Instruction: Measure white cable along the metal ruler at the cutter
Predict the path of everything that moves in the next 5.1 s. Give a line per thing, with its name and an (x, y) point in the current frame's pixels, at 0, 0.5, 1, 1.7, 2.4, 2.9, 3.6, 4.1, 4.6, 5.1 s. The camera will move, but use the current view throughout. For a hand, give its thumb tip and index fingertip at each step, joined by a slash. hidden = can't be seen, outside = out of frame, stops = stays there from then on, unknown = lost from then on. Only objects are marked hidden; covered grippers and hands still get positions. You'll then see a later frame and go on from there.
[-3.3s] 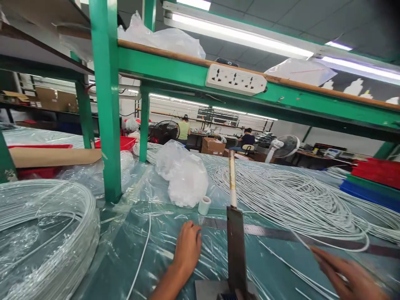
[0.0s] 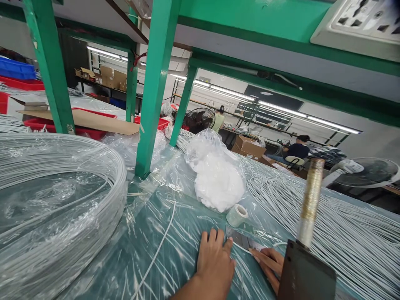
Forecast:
white cable length: (244, 249) (243, 249) (240, 248) (239, 246) (240, 247) (240, 246) (240, 245) (239, 245) stops

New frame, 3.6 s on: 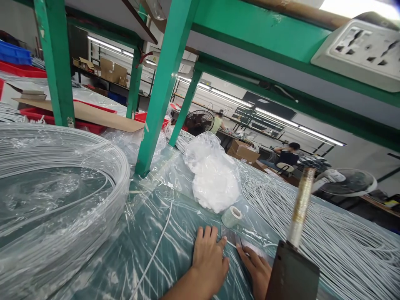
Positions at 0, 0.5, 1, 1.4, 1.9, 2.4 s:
left hand: (232, 257)/(226, 237) (231, 256)/(227, 237) (229, 255)/(221, 232) (229, 256)/(222, 234) (230, 257)/(224, 235) (226, 244)/(221, 236)

